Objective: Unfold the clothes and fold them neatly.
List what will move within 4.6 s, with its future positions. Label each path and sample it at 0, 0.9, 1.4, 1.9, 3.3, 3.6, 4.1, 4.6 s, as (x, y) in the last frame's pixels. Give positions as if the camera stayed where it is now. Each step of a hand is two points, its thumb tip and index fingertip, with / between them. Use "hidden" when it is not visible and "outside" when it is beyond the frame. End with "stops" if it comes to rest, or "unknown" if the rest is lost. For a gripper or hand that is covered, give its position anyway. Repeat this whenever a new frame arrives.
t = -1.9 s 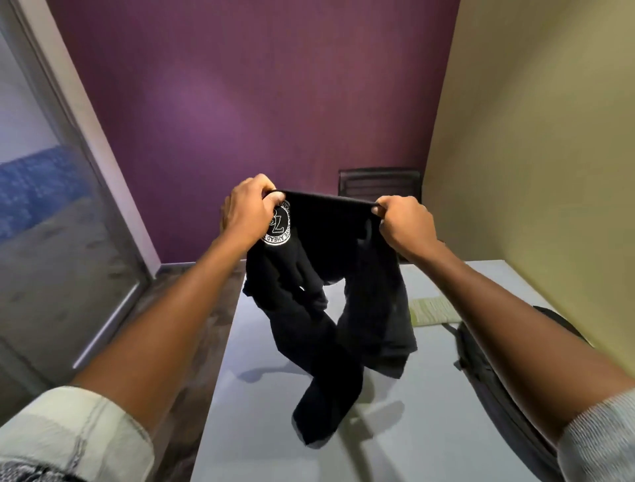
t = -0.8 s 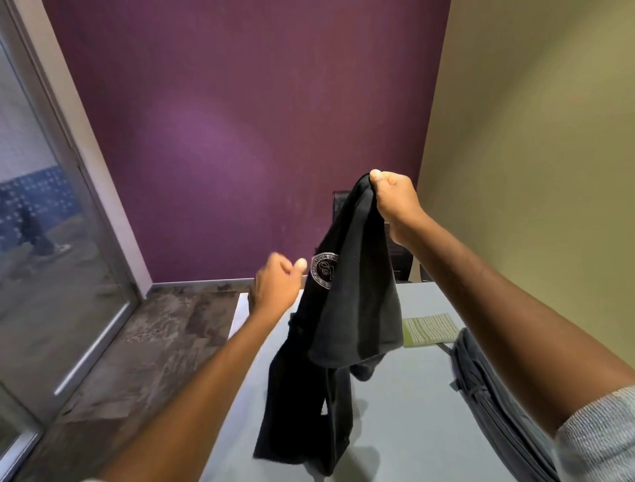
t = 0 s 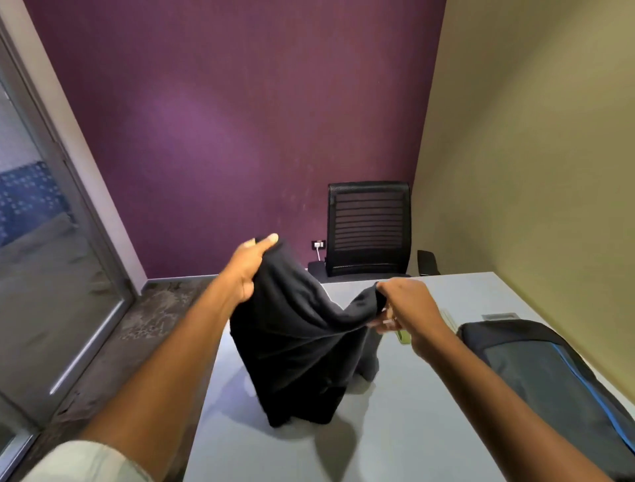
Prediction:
black long-sleeved shirt: (303, 338) (290, 328) (284, 317) (290, 314) (310, 402) (315, 433) (316, 411) (313, 288)
left hand: (280, 236)/(280, 243) (284, 220)/(309, 222) (285, 192)/(291, 193) (281, 194)/(289, 192) (190, 398)/(201, 393) (206, 454)/(218, 446) (230, 394)/(236, 408) (247, 218)/(253, 217)
right hand: (377, 294)/(372, 302) (306, 260)/(300, 241) (288, 258)/(319, 238) (308, 233)/(314, 241) (414, 381)/(416, 391) (429, 429)/(418, 433) (412, 380)/(399, 378) (380, 227)/(369, 218)

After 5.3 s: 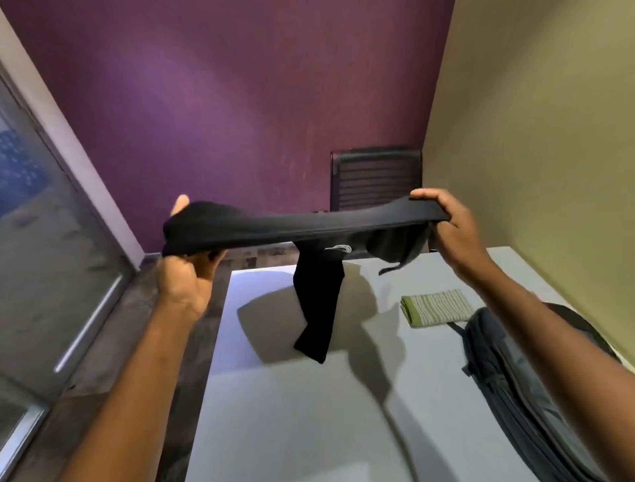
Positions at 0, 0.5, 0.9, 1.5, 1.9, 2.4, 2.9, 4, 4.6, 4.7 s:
black long-sleeved shirt: (313, 231) (310, 394) (318, 416) (323, 409) (323, 390) (322, 389) (325, 397) (327, 406) (344, 417) (342, 416)
left hand: (193, 242)/(189, 219) outside/(214, 481) outside outside/(273, 478) outside/(271, 467) outside/(267, 460) outside/(268, 466) outside/(258, 476) outside outside/(286, 456)
right hand: (434, 239)/(410, 210) outside/(432, 476) outside (485, 459)/(473, 446) (477, 461)/(481, 453) outside outside/(459, 474) (393, 451)/(407, 420) (430, 453)/(450, 430) (427, 436)/(443, 418)

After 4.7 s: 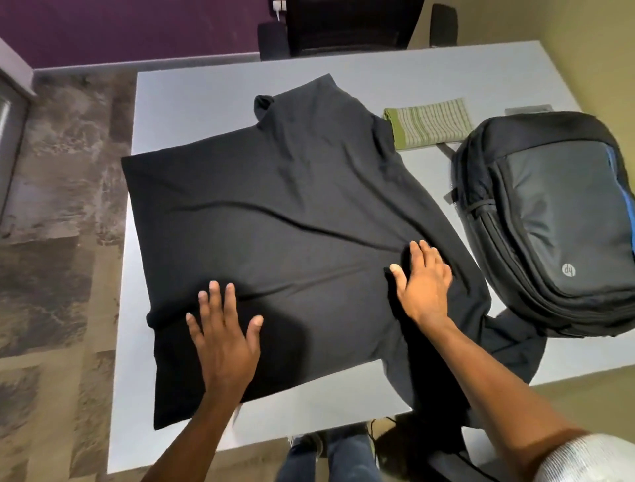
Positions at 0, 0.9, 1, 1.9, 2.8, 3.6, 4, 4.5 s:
black long-sleeved shirt: (298, 248) (278, 219) (280, 213) (283, 200) (286, 225) (286, 236) stops
left hand: (257, 318)/(230, 290) (218, 182)/(188, 165) (218, 177)/(189, 159) (221, 153)/(202, 133) (202, 338)/(169, 313) (187, 388)/(170, 353) (159, 407)/(160, 373) (148, 396)/(148, 373)
right hand: (394, 263)/(414, 246) (320, 153)/(329, 131) (327, 147)/(337, 125) (342, 139)/(359, 120) (364, 308)/(374, 276) (375, 406)/(374, 379) (383, 376)/(373, 366) (378, 340)/(380, 340)

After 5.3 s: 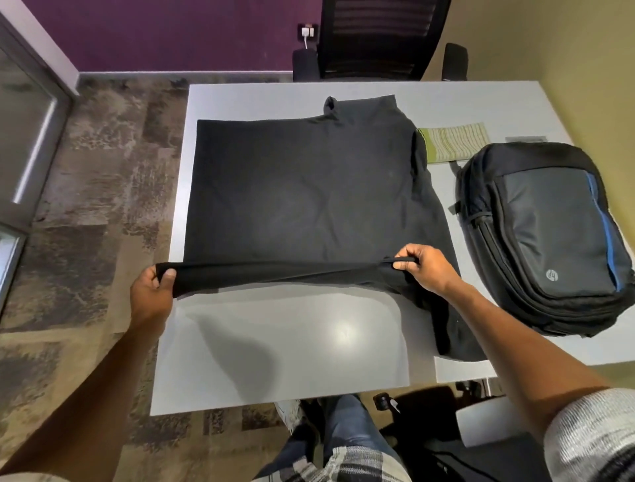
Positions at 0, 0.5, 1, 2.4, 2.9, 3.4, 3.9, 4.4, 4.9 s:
black long-sleeved shirt: (308, 209) (309, 183) (310, 179) (310, 181) (308, 194) (304, 224) (299, 231) (301, 229) (301, 226)
left hand: (171, 270)/(170, 269) (183, 205)/(180, 208) (198, 186)/(191, 187) (203, 232)/(200, 248) (188, 260)/(190, 267) (175, 296)/(178, 310) (188, 279)/(168, 271) (261, 262)/(244, 231) (195, 257)/(170, 247)
right hand: (397, 265)/(401, 267) (389, 195)/(397, 192) (370, 173)/(380, 169) (392, 234)/(395, 245) (413, 250)/(416, 254) (413, 280)/(417, 286) (398, 270)/(403, 294) (344, 255)/(347, 229) (358, 256)/(361, 251)

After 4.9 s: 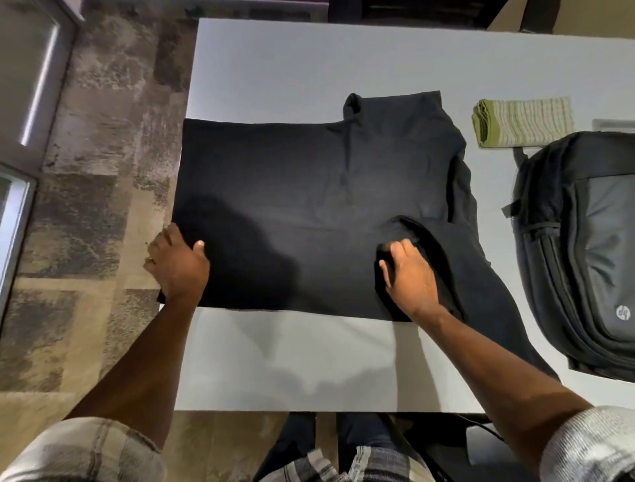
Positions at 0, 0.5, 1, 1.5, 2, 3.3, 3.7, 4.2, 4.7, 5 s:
black long-sleeved shirt: (322, 219) (321, 219) (317, 223) (317, 224) (318, 224) (319, 229) stops
left hand: (198, 244)/(170, 230) (175, 273)/(161, 273) (162, 283)/(160, 299) (156, 299)/(151, 296) (216, 317)/(218, 311) (249, 329)/(249, 313) (239, 329)/(234, 331) (177, 313)/(172, 316) (172, 308)/(173, 323) (170, 308)/(169, 320)
right hand: (385, 262)/(390, 257) (337, 311)/(336, 283) (324, 315)/(322, 280) (334, 314)/(331, 285) (361, 317)/(349, 309) (332, 302)/(328, 273) (308, 299)/(306, 289) (297, 324)/(291, 315) (297, 321)/(285, 310) (307, 320)/(292, 314)

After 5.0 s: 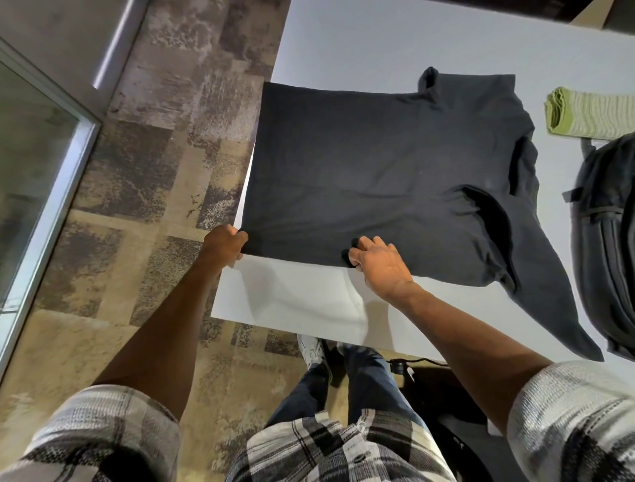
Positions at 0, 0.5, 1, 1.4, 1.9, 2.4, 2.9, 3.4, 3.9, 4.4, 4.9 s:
black long-sleeved shirt: (389, 182) (387, 182) (388, 177) (386, 181) (388, 186) (398, 186) (395, 194) (390, 206) (391, 205) (400, 203) (405, 205)
left hand: (242, 232)/(239, 243) (243, 234)/(233, 227) (326, 215)/(324, 185) (305, 126)/(303, 91) (302, 118)/(292, 91) (308, 108)/(303, 95) (284, 134)/(300, 127) (272, 189)/(288, 178) (294, 173)/(288, 160) (410, 134)/(416, 143) (431, 136)/(429, 141)
right hand: (365, 262)/(351, 255) (345, 264)/(335, 258) (396, 214)/(392, 195) (423, 118)/(417, 104) (431, 108)/(435, 99) (458, 118)/(465, 111) (467, 147)/(461, 151) (453, 205)/(456, 200) (456, 184)/(458, 190) (499, 142)/(495, 136) (500, 114)/(502, 112)

